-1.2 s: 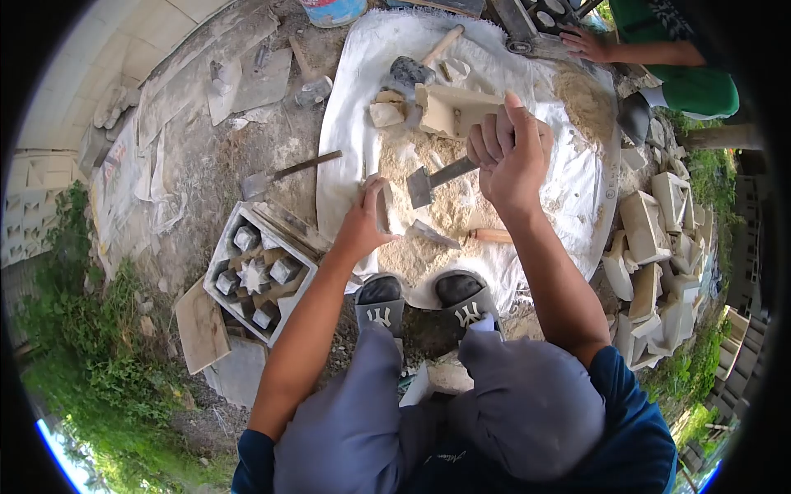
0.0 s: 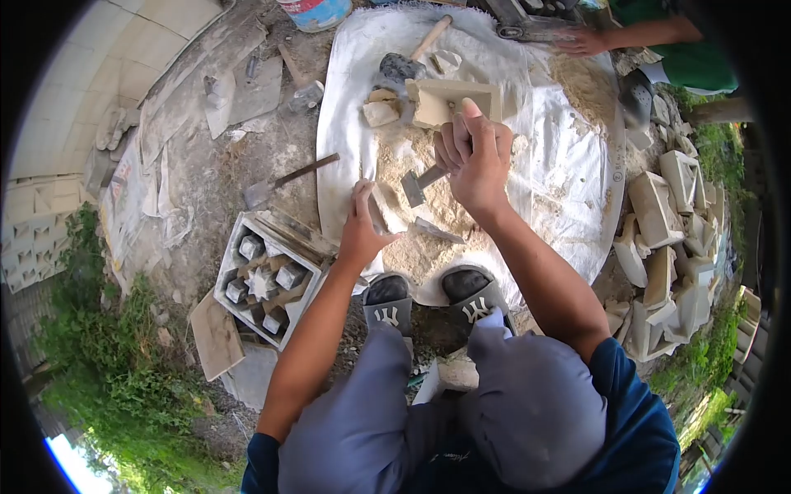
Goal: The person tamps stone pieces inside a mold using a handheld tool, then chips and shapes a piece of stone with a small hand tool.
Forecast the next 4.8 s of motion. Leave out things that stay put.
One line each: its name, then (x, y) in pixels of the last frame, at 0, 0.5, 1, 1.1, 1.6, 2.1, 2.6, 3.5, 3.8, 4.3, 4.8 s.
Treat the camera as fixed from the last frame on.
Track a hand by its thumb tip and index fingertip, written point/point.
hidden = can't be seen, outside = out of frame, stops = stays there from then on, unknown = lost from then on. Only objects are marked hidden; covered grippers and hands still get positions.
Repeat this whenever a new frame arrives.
metal hammer with square head: (431, 177) (452, 177) (446, 179) (445, 180) (418, 173) (417, 197) (425, 195) (435, 187) (449, 188) (441, 178) (433, 184)
left hand: (401, 234)/(371, 183) (392, 212)/(365, 176) (388, 229)/(376, 185) (389, 235)/(379, 189) (391, 229)/(361, 187) (394, 218)/(366, 197) stops
right hand: (463, 105)/(472, 159) (485, 114)/(486, 166) (471, 115)/(477, 167) (470, 116)/(477, 166) (472, 104)/(474, 169) (454, 136)/(457, 187) (459, 133)/(461, 185) (484, 144)/(476, 189) (514, 130)/(506, 176) (497, 137)/(493, 173) (483, 143)/(479, 176)

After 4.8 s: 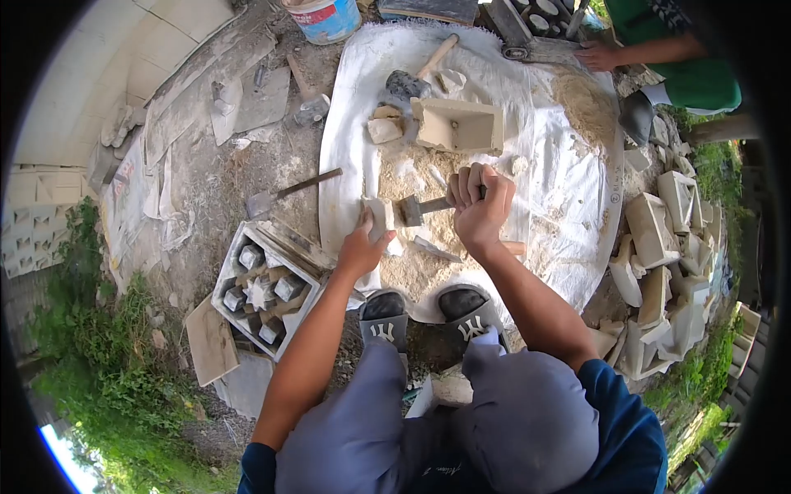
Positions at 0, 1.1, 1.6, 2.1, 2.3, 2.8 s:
metal hammer with square head: (435, 205) (440, 210) (450, 205) (463, 204) (438, 210) (447, 205)
right hand: (485, 167)/(480, 199) (512, 169)/(499, 203) (507, 161)/(500, 193) (547, 155)/(534, 194) (502, 174)/(487, 205) (508, 166)/(494, 202)

